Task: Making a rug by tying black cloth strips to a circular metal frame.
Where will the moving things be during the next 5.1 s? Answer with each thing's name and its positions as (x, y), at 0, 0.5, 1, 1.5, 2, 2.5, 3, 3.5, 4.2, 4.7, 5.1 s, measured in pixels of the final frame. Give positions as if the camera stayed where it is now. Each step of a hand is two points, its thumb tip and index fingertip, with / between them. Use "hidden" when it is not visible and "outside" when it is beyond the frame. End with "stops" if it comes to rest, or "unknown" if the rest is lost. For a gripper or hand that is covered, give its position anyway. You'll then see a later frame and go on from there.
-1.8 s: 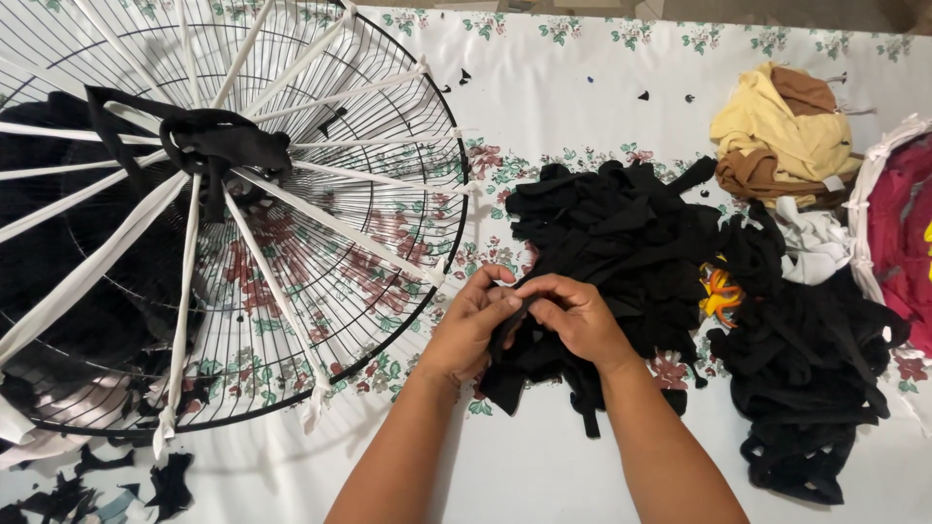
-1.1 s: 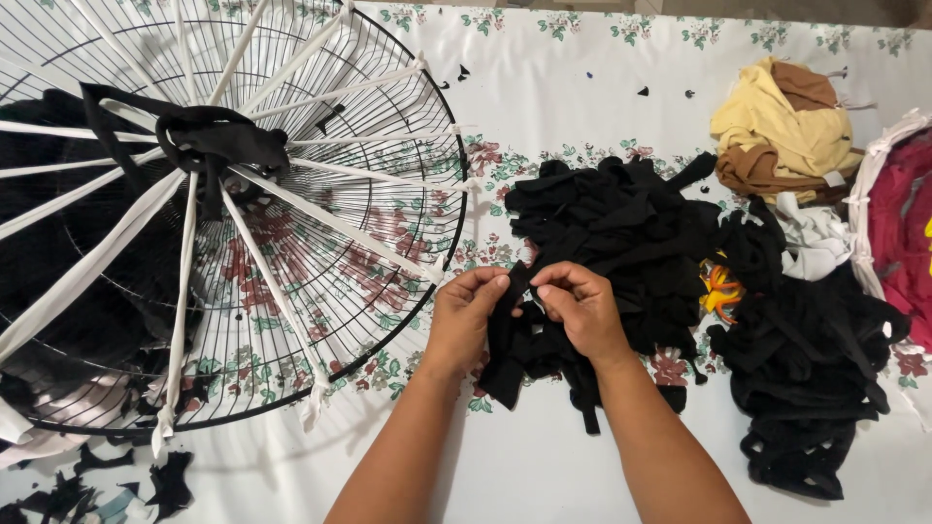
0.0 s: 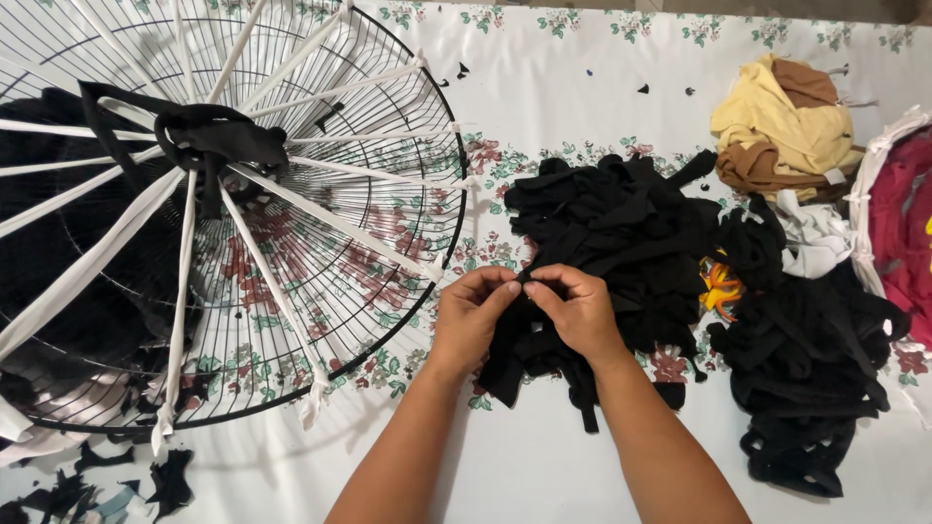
left hand: (514, 287)/(514, 279) (513, 284)/(517, 278) (516, 288)/(520, 286) (513, 284)/(515, 278) (513, 283)/(519, 286) (519, 286)/(522, 289) (524, 294)/(524, 289) (537, 308)/(540, 298) (517, 285)/(525, 284) (518, 284)/(518, 280) (526, 293)/(520, 282)
right hand: (529, 288)/(529, 280) (534, 289)/(533, 283) (529, 289)/(529, 277) (530, 292)/(531, 284) (530, 291)/(528, 287) (529, 288)/(529, 285) (539, 284)/(536, 291) (545, 282)/(541, 288) (556, 268)/(548, 280) (542, 280)/(541, 264) (537, 282)/(532, 285)

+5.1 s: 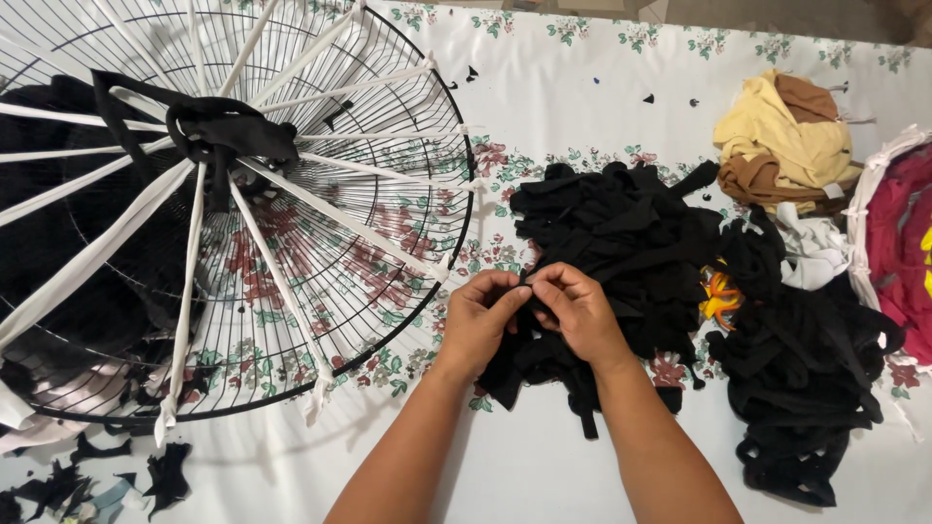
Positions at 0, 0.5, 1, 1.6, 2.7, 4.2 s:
left hand: (529, 295)/(523, 285) (511, 283)/(508, 280) (521, 293)/(506, 276) (512, 286)/(495, 275) (514, 289)/(499, 267) (523, 298)/(528, 286)
right hand: (539, 285)/(534, 287) (525, 300)/(532, 274) (539, 287)/(534, 283) stops

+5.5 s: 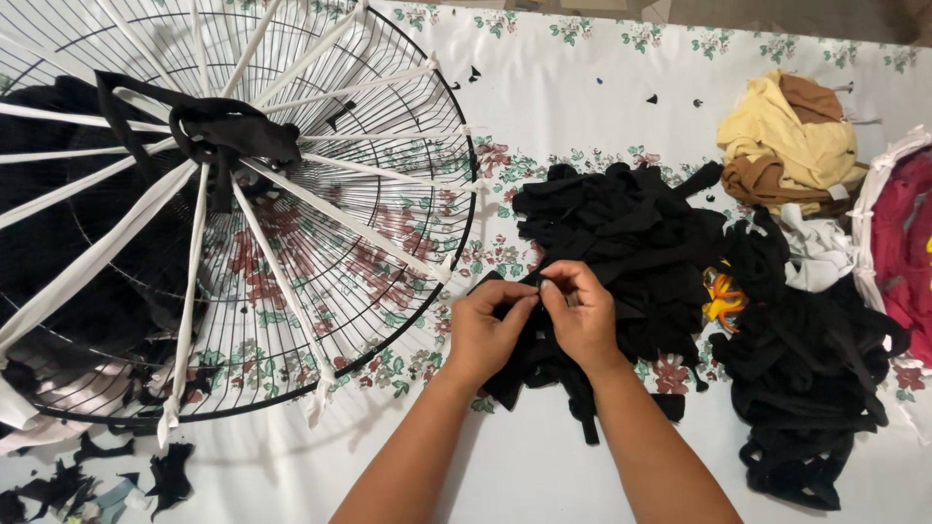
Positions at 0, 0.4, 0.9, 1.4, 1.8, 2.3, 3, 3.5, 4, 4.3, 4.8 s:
black cloth strip: (534, 288) (529, 294) (522, 293) (525, 291) (526, 293) (527, 292) (521, 301) (525, 287) (513, 306) (535, 288) (520, 301)
left hand: (531, 299)/(529, 291) (522, 294)/(523, 280) (502, 278)/(507, 282) (515, 285)/(517, 287) (521, 294)/(525, 295) (519, 292)/(523, 296) (516, 304)/(519, 302) (499, 273)/(503, 282) (496, 280)/(497, 288) (520, 288)/(521, 298) (512, 320)/(507, 327)
right hand: (544, 284)/(544, 274) (538, 297)/(535, 289) (541, 308)/(543, 302) (534, 296)/(535, 293) (534, 292)/(535, 294) (538, 292)/(536, 295) (531, 303)/(534, 307) (544, 275)/(540, 280) (526, 295)/(518, 297) (562, 273)/(558, 280) (627, 236)/(616, 226)

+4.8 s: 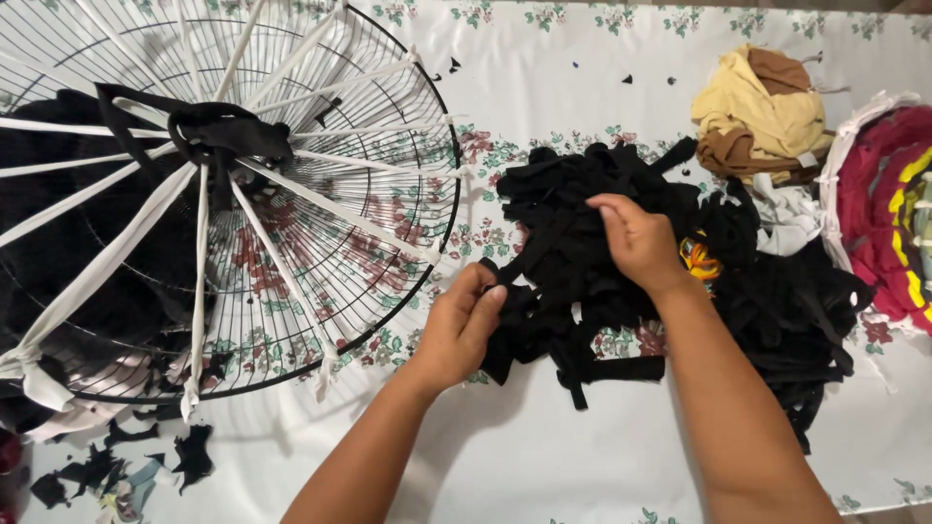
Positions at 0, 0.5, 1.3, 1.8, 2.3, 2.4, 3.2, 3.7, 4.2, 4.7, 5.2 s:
black cloth strip: (505, 274) (540, 259) (525, 264) (512, 266) (539, 255) (534, 256) (522, 263) (506, 273) (509, 272) (539, 250) (512, 267)
left hand: (499, 290)/(495, 298) (545, 246)/(544, 240) (503, 227)/(501, 235) (497, 254)/(497, 260) (534, 247)/(530, 237) (526, 237)/(531, 238) (506, 240)/(496, 248) (489, 262)/(477, 266) (493, 262)/(482, 264) (528, 226)/(519, 229) (497, 258)/(486, 256)
right hand: (604, 209)/(594, 201) (549, 210)/(540, 180) (631, 187)/(624, 175) (644, 188)/(636, 172) (542, 239)/(535, 200) (535, 236)/(533, 197) (573, 203)/(568, 180) (609, 195)/(600, 183) (602, 196)/(590, 181) (540, 206)/(533, 179) (614, 189)/(609, 174)

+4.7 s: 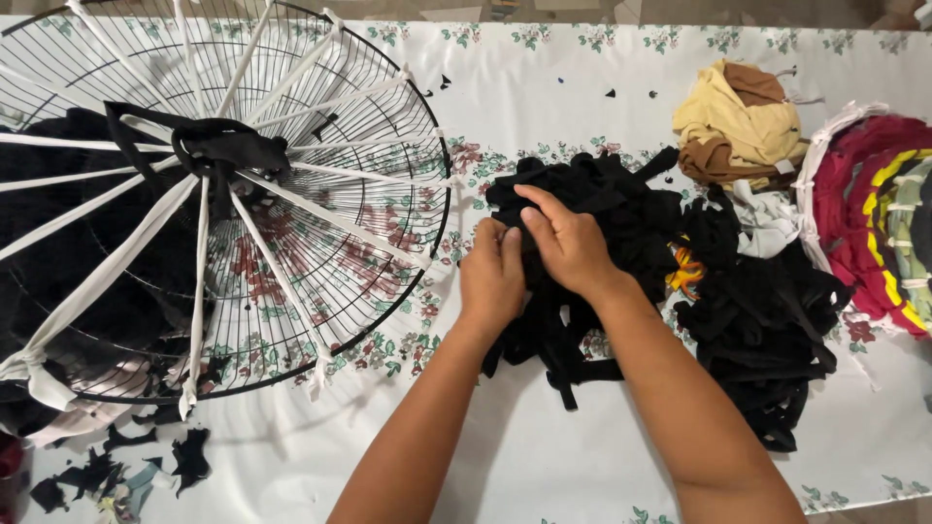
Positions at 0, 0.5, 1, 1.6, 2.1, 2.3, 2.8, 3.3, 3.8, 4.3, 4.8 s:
black cloth strip: (527, 255) (502, 271) (498, 274) (524, 263) (509, 263) (510, 263) (531, 257) (531, 264) (520, 256) (517, 260) (517, 267)
left hand: (516, 232)/(508, 234) (487, 263)/(477, 262) (484, 279)/(473, 278) (520, 238)/(513, 237) (486, 236)/(474, 239) (484, 237)/(473, 243) (526, 279)/(516, 277) (526, 288)/(514, 280) (511, 271)/(507, 276) (508, 262)/(511, 260) (513, 271)/(515, 267)
right hand: (527, 212)/(521, 187) (599, 197)/(595, 182) (624, 192)/(621, 184) (524, 230)/(510, 199) (553, 263)/(534, 246) (563, 241)/(551, 240) (603, 196)/(596, 210) (616, 196)/(611, 211) (551, 223)/(552, 226) (531, 263)/(527, 256) (525, 271)/(526, 265)

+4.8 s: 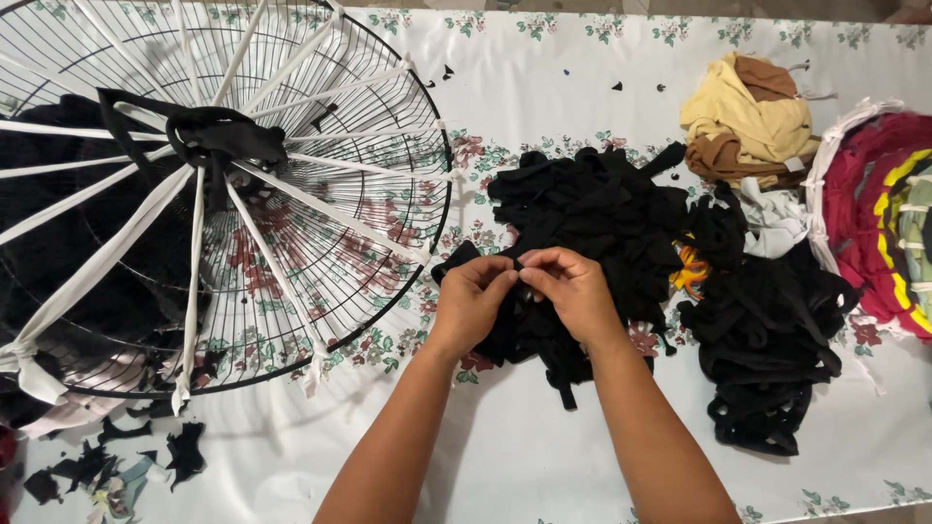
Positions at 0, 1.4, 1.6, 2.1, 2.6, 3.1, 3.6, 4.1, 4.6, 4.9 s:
black cloth strip: (517, 266) (525, 282) (518, 269) (541, 288) (546, 275) (527, 268) (540, 269) (529, 265) (527, 261) (538, 267)
left hand: (513, 271)/(515, 267) (519, 271)/(518, 266) (468, 228)/(476, 226) (524, 265)/(519, 271) (476, 270)/(457, 283) (517, 275)/(517, 267) (457, 284)/(455, 280) (519, 270)/(518, 263) (461, 273)/(458, 273) (531, 275)/(533, 245)
right hand: (526, 271)/(526, 264) (538, 281)/(536, 273) (553, 285)/(554, 278) (577, 273)/(579, 268) (660, 230)/(663, 220) (543, 266)/(538, 262) (634, 224)/(633, 218) (541, 259)/(538, 260) (594, 245)/(592, 244) (545, 264)/(542, 263)

